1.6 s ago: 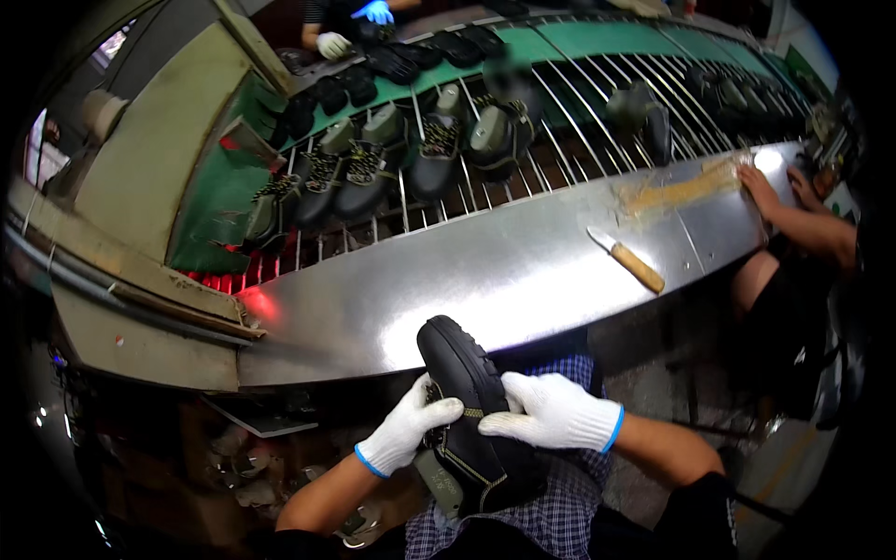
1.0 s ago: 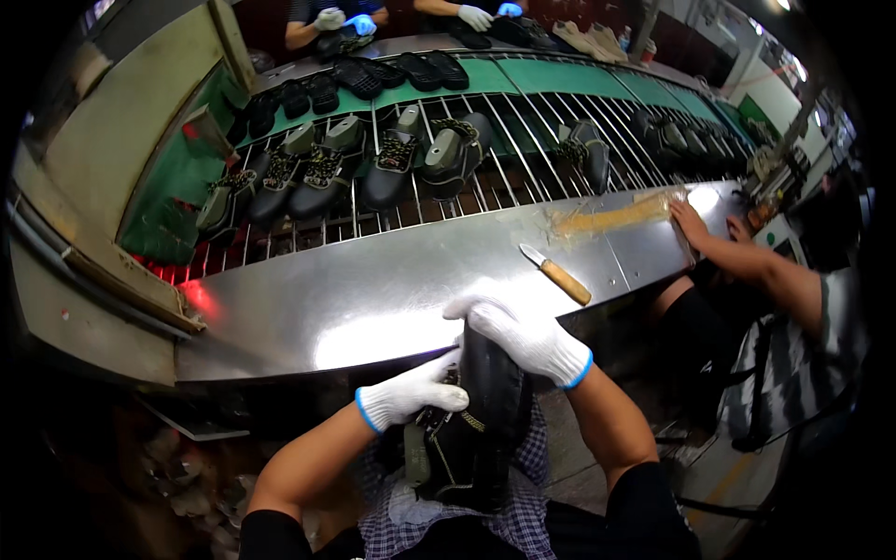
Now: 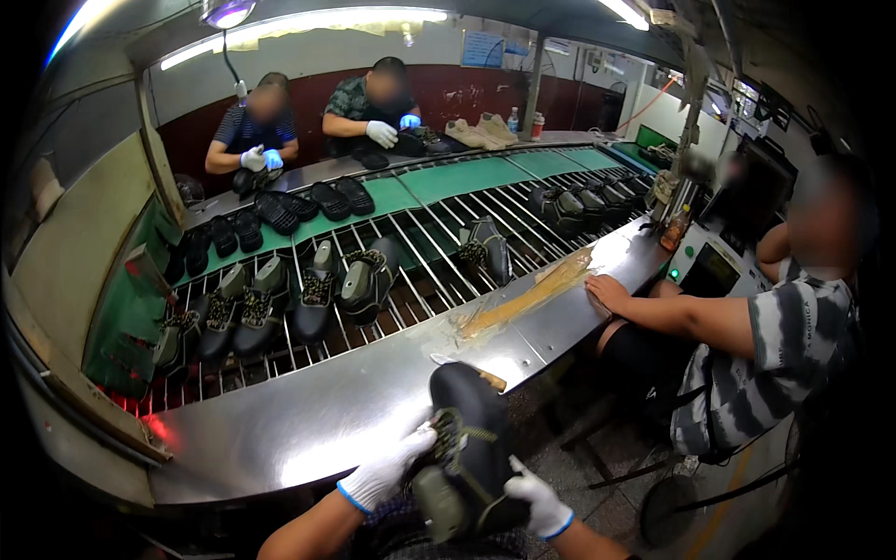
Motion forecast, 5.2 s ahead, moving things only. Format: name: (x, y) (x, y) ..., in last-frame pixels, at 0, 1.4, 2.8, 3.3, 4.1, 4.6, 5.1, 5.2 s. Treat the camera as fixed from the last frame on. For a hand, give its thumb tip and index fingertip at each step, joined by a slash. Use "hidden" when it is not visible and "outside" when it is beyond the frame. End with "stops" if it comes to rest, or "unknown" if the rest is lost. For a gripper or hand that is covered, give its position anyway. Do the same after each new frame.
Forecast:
black safety shoe with sole: (469, 451) (580, 281) hidden hidden hidden hidden hidden hidden
black laced shoe upper on green last: (486, 249) (486, 249) (380, 402) (373, 408) (518, 299) (500, 318) stops
left hand: (434, 430)/(442, 408) (315, 411)/(313, 398) (301, 400)/(340, 403) (298, 441)/(357, 439) (280, 406)/(278, 396) (290, 257)/(284, 238) (306, 254)/(300, 239) (305, 246)/(300, 226)
right hand: (505, 484)/(482, 455) (549, 311)/(564, 278) (437, 395)/(414, 338) (417, 394)/(375, 389) (515, 285)/(509, 292) (443, 210)/(444, 193) (369, 212)/(364, 202) (371, 211)/(366, 200)

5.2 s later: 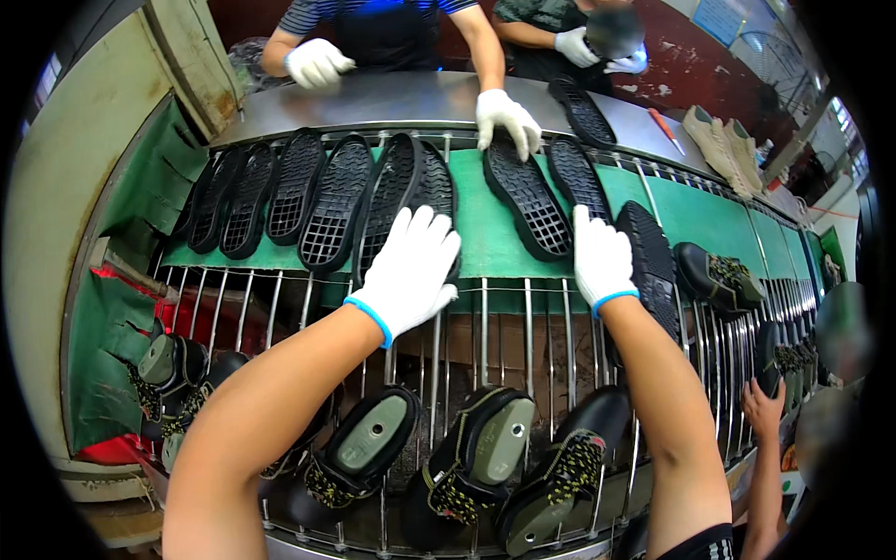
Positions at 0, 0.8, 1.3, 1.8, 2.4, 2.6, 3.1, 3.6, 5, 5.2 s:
black laced shoe upper on green last: (633, 540) (633, 540) (633, 540) (633, 540) (633, 540) (633, 540) (633, 540) (633, 540) outside outside
black rubber sole: (578, 182) (658, 554) outside outside outside outside outside outside stops
black rubber sole: (388, 200) (359, 307) outside (255, 536) (336, 329) stops
black rubber sole: (528, 199) (528, 199) (528, 199) (528, 199) (466, 248) (455, 234) (399, 438) (214, 557) stops
left hand: (450, 286)/(451, 243) (338, 420)/(316, 358) outside outside (474, 347)/(465, 300) (474, 328)/(464, 304) outside/(391, 559) outside outside outside

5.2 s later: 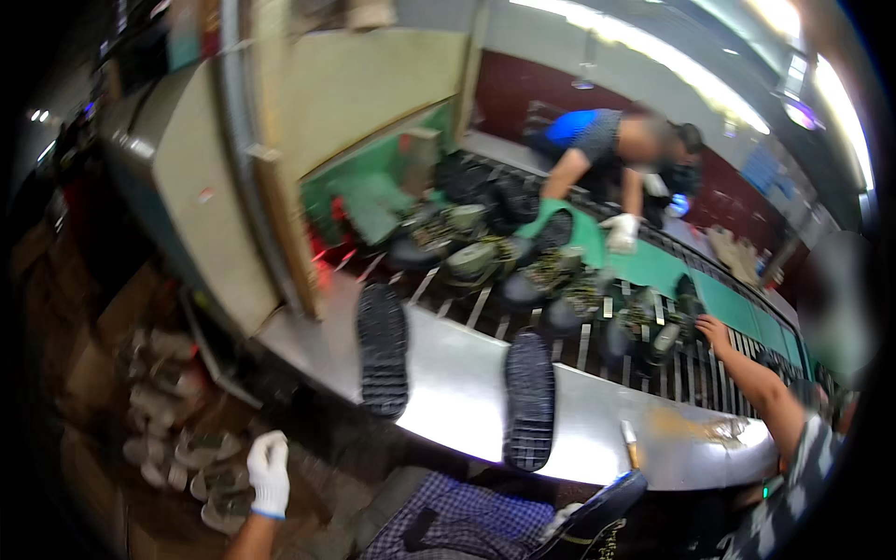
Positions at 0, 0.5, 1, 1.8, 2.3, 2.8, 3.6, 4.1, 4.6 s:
black laced shoe upper on green last: (595, 522) (597, 525) (599, 528) (582, 554) (569, 549) (555, 532) (596, 526) (591, 532) (545, 527)
black rubber sole: (529, 399) (529, 399) (529, 399) (529, 399) (529, 399) (529, 399) (529, 399) (529, 399) (505, 395)
left hand: (283, 442)/(286, 435) (221, 369)/(221, 370) (228, 371)/(242, 370) (243, 374)/(253, 375) (241, 392)/(243, 393) (510, 453)/(514, 432) outside/(583, 551) outside/(554, 558) (539, 342)/(512, 315)
right hand: (599, 499)/(564, 495) (625, 453)/(599, 470) (633, 500)/(602, 518) (634, 522)/(598, 541) (612, 530)/(577, 533) (590, 524)/(557, 517) outside (592, 542)/(604, 529) (563, 522)/(531, 511)

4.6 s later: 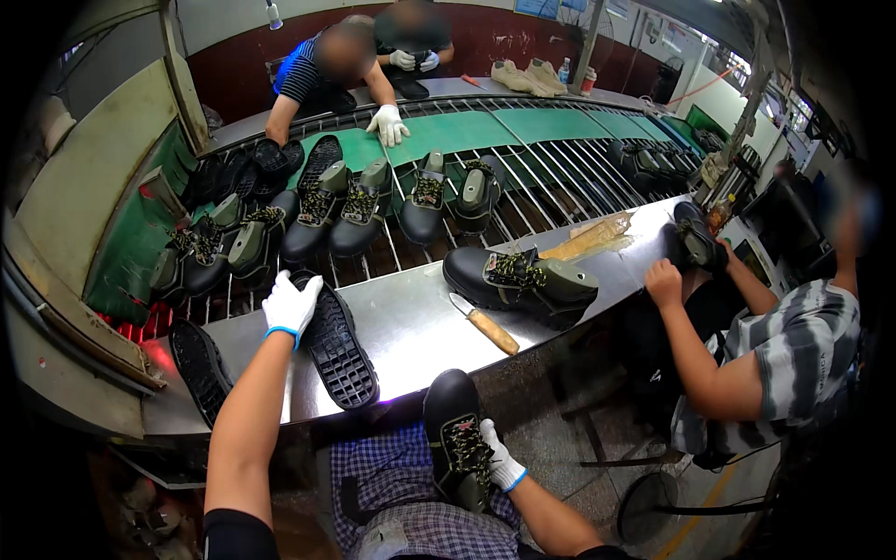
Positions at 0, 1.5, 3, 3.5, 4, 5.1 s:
black laced shoe upper on green last: (459, 438) (473, 455) (473, 468) (469, 468) (479, 472) (382, 495)
black rubber sole: (333, 343) (416, 420) (435, 415) (436, 413) (448, 423) (441, 423)
left hand: (318, 280)/(286, 273) (426, 382)/(452, 377) (454, 385)/(483, 379) (454, 386)/(483, 379) (470, 390)/(494, 386) (432, 457)/(425, 438)
right hand: (487, 416)/(452, 423) (511, 436)/(473, 445) (502, 453)/(469, 457) (502, 449)/(466, 461) (510, 450)/(469, 460) (456, 438)/(450, 383)

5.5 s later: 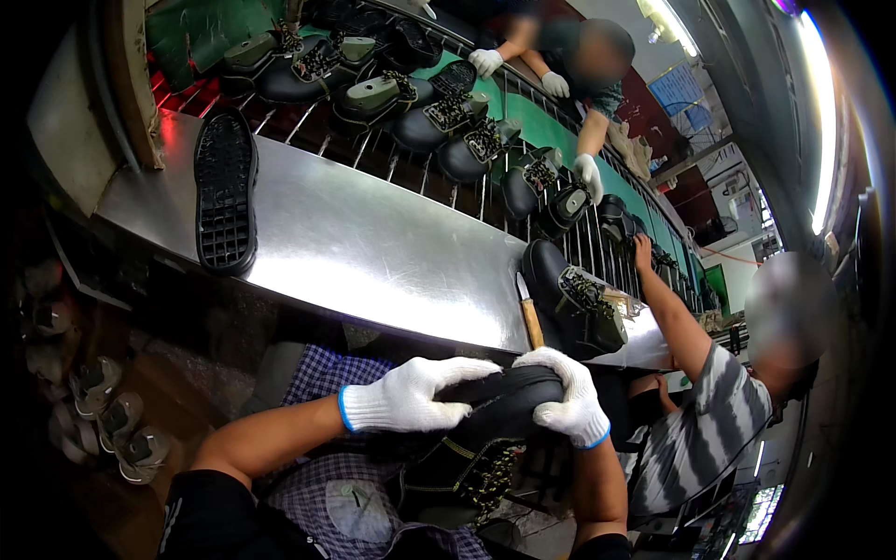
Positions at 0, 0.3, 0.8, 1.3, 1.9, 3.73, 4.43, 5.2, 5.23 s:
black laced shoe upper on green last: (476, 451) (480, 443) (448, 405) (416, 383) (482, 343) (424, 401) (398, 398) stops
black rubber sole: (483, 388) (488, 386) hidden hidden hidden hidden (440, 367) (435, 357) (437, 359)
left hand: (464, 407)/(493, 365) (455, 419)/(488, 360) (444, 426)/(457, 305) (410, 364)/(401, 317) (94, 301)/(102, 300) (110, 326)/(111, 323) (418, 299)/(425, 302) (412, 304)/(417, 310) (414, 306)/(419, 313)
right hand: (527, 420)/(517, 364) (526, 410)/(518, 360) (489, 360)/(456, 341) (439, 381)/(465, 347) (470, 321)/(466, 311) (465, 397)/(449, 377) (410, 426)/(455, 386) (431, 404)/(450, 358) (430, 418)/(452, 367)

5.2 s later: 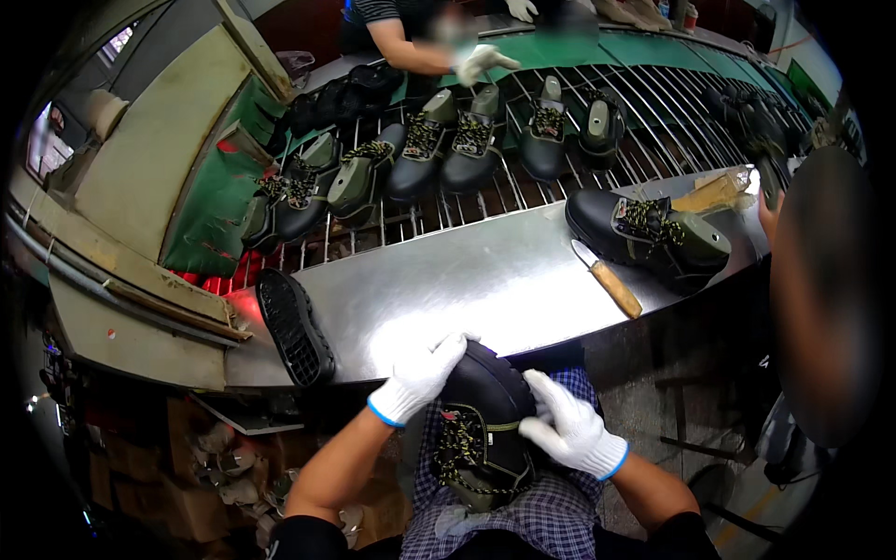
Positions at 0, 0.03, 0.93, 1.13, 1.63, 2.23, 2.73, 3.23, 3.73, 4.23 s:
black laced shoe upper on green last: (483, 427) (484, 427) (468, 429) (475, 427) (479, 428) (513, 427) (454, 401) (389, 311) (374, 307) (416, 288)
black rubber sole: (508, 378) (511, 379) (490, 388) (485, 365) (497, 363) (512, 360) (457, 302) (426, 270) (460, 236) (460, 249)
left hand: (463, 342)/(477, 341) (464, 343)/(478, 343) (431, 338)/(451, 333) (442, 340)/(459, 336) (448, 335)/(468, 329) (458, 389)/(480, 376) (413, 422)/(471, 432) (399, 370)/(325, 274) (379, 359)/(348, 278) (441, 357)/(393, 272)
right hand: (518, 423)/(527, 371) (522, 437)/(534, 378) (516, 442)/(507, 409) (498, 368)/(492, 342) (463, 345)/(477, 334) (487, 432)/(505, 354) (507, 306)/(448, 294) (480, 309)/(456, 279) (537, 197)/(452, 150) (462, 273)/(420, 201)

